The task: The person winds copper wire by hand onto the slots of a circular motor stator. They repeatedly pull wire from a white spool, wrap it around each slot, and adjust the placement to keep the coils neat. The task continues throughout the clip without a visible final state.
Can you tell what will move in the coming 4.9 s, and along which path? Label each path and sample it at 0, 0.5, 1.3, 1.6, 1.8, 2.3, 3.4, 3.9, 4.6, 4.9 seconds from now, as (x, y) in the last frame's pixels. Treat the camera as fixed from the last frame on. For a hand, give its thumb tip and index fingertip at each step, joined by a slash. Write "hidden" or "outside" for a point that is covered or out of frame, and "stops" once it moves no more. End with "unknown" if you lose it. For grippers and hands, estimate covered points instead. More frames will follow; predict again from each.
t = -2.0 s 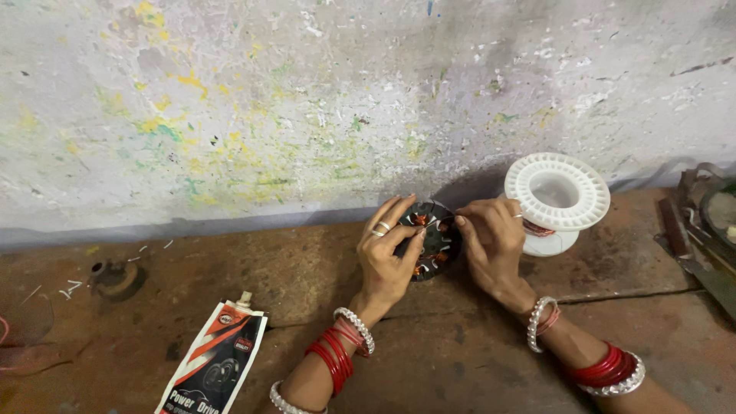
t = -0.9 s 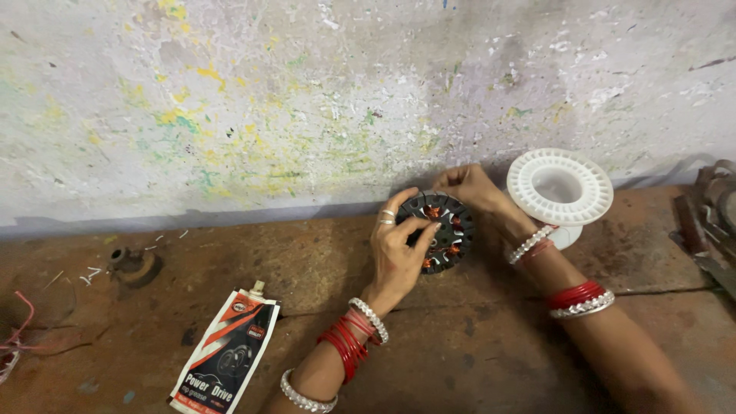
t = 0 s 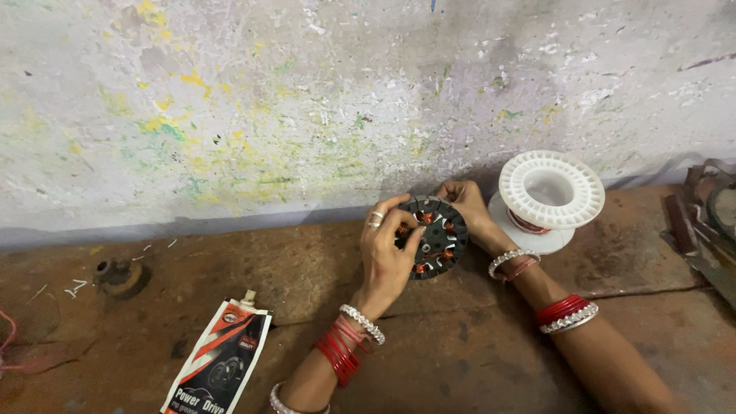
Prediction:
white wire spool: (546, 202) (546, 202) (546, 202) (546, 202) (546, 202) (546, 202) (546, 202) (546, 202) (532, 231) (554, 215)
thin copper wire strand: (431, 195) (432, 196) (435, 191) (452, 189) (449, 195) (445, 194) (439, 237) (428, 250) hidden hidden
left hand: (424, 228)/(413, 224) (421, 229)/(413, 228) (418, 227)/(404, 192) (416, 221)/(409, 203) (417, 222)/(409, 205) (416, 223)/(410, 207) (415, 223)/(407, 206) (419, 225)/(398, 193) (428, 235)/(424, 230) (425, 235)/(419, 234)
right hand: (428, 203)/(438, 206) (428, 201)/(442, 207) (438, 189)/(443, 193) (455, 191)/(453, 200) (451, 193)/(449, 198) (449, 194)/(446, 195) (442, 237)/(449, 245) (433, 255)/(440, 256) (469, 204)/(507, 184) (505, 215)/(526, 174)

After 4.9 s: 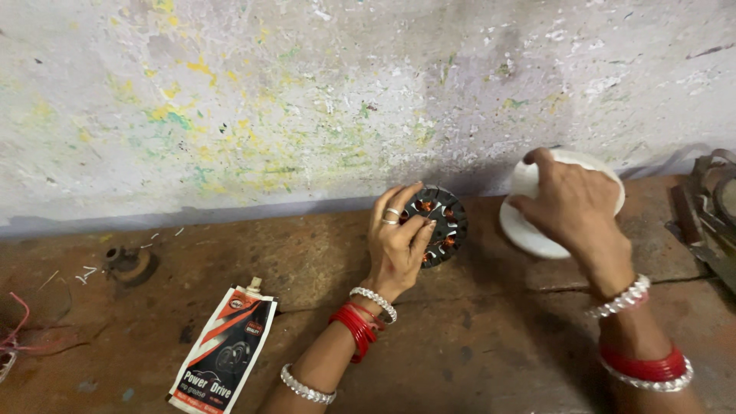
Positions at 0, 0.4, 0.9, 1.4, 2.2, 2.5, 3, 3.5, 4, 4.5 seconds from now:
white wire spool: (560, 204) (559, 181) (572, 177) (593, 175) (590, 183) stops
thin copper wire strand: hidden hidden hidden (476, 178) (436, 175) (416, 171) (426, 183) stops
left hand: (430, 224)/(425, 224) (426, 218)/(423, 223) (426, 216)/(425, 221) (424, 217)/(424, 223) (424, 214)/(420, 209) (425, 215)/(421, 211) (429, 220)/(426, 214) (429, 214)/(420, 185) (427, 211)/(425, 186) (416, 216)/(404, 177)
right hand: (510, 205)/(531, 164) (569, 179)/(554, 163) (599, 177)/(583, 158) (559, 165)/(555, 142) (441, 175)/(444, 172) (421, 169)/(425, 165) (424, 195)/(427, 196) (423, 196)/(427, 198) (425, 189)/(433, 195) (423, 189)/(433, 195)

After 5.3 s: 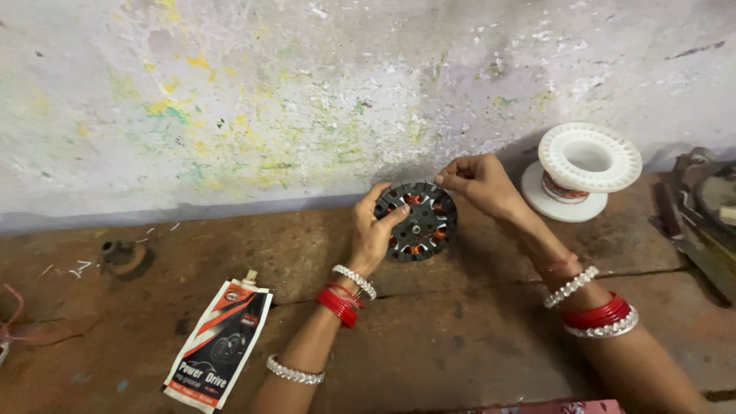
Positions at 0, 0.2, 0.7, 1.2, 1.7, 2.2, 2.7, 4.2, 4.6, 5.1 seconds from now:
thin copper wire strand: (435, 181) (442, 182) (434, 187) (430, 195) (427, 209) (419, 221) (417, 224) (447, 189) (428, 170) (412, 178)
left hand: (408, 208)/(402, 191) (409, 210)/(401, 190) (410, 210)/(402, 189) (408, 212)/(403, 187) (408, 214)/(403, 187) (410, 213)/(401, 190) (410, 212)/(398, 188) (408, 205)/(410, 199) (416, 208)/(414, 207) (418, 209)/(417, 203)
right hand: (438, 179)/(438, 184) (448, 181)/(452, 175) (440, 186)/(444, 183) (436, 198)/(436, 193) (432, 209)/(435, 204) (425, 221)/(428, 217) (423, 223)/(426, 219) (451, 186)/(459, 181) (434, 168)/(441, 162) (418, 174)/(424, 180)

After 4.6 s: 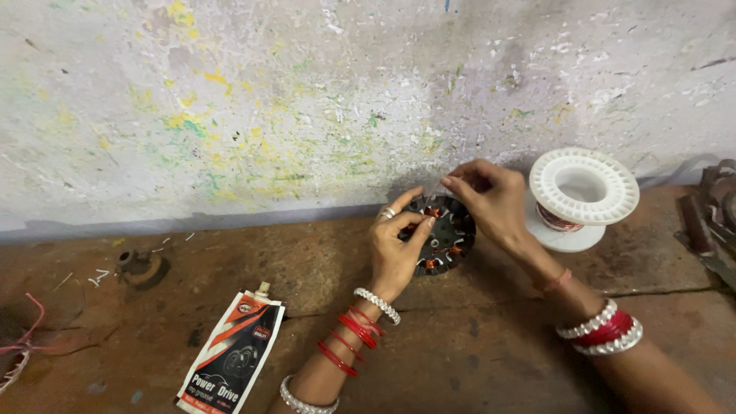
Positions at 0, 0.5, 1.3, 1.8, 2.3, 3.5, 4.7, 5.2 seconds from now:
thin copper wire strand: (442, 183) (425, 189) (435, 194) (437, 194) (436, 194) (437, 193) (451, 192) (451, 205)
left hand: (429, 222)/(428, 221) (431, 223)/(431, 217) (434, 228)/(435, 215) (427, 228)/(425, 215) (421, 230)/(424, 225) (425, 227)/(399, 182) (426, 226)/(419, 201) (426, 227)/(418, 203)
right hand: (448, 181)/(455, 175) (431, 186)/(437, 191) (436, 199)/(439, 206) (436, 199)/(433, 206) (431, 201)/(433, 209) (431, 198)/(431, 208) (464, 189)/(461, 191) (459, 209)/(454, 204)

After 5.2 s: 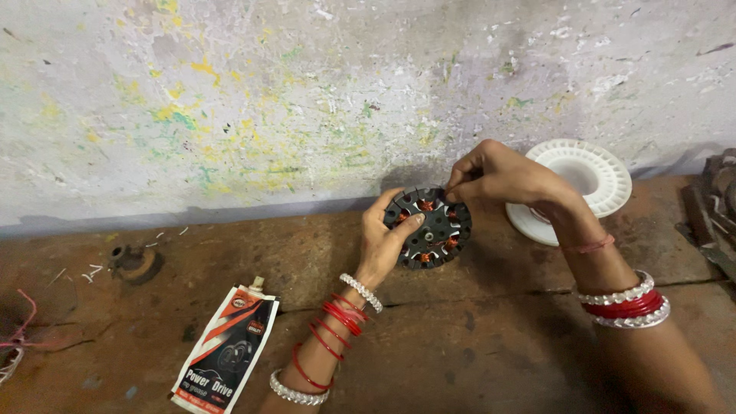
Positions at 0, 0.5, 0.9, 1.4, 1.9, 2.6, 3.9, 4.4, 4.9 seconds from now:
thin copper wire strand: (446, 197) (448, 205) (445, 223) (440, 227) (453, 209) (411, 183) (421, 182) (419, 182) (433, 180)
left hand: (421, 219)/(413, 194) (423, 215)/(408, 195) (423, 213)/(408, 195) (417, 209)/(422, 186) (437, 224)/(433, 218) (424, 213)/(421, 209) (420, 215)/(409, 204) (422, 215)/(419, 206) (419, 215)/(416, 213)
right hand: (455, 201)/(450, 196) (459, 208)/(451, 203) (453, 226)/(444, 225) (451, 230)/(443, 227) (465, 213)/(450, 208) (417, 179)/(421, 174) (426, 182)/(421, 188) (430, 181)/(425, 180) (432, 183)/(432, 180)

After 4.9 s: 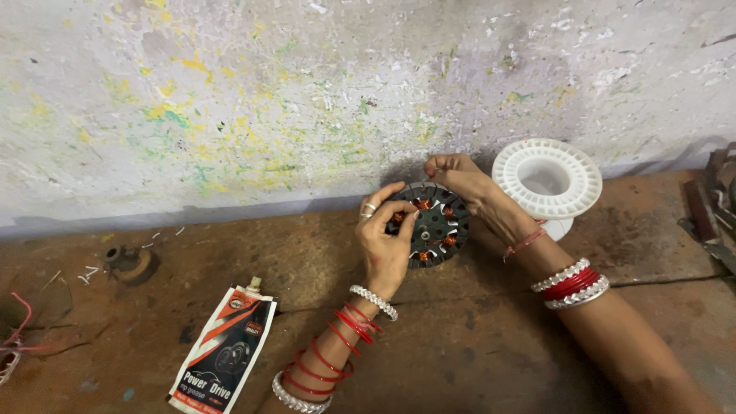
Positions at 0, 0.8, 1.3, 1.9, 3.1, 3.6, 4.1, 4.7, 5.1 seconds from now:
white wire spool: (543, 191) (543, 191) (543, 191) (556, 192) (576, 180) stops
thin copper wire strand: (429, 178) (428, 181) (443, 152) hidden (452, 186) (451, 175) (463, 215) (456, 216) (456, 219)
left hand: (414, 214)/(412, 212) (413, 221)/(409, 182) (413, 217)/(416, 197) stops
right hand: (428, 181)/(428, 178) (435, 183)/(430, 183) (455, 153)/(450, 142) (531, 206)/(517, 150) (459, 189)/(453, 183) (461, 175)/(459, 168) (472, 215)/(458, 213) (465, 213)/(451, 215) (463, 216)/(447, 222)

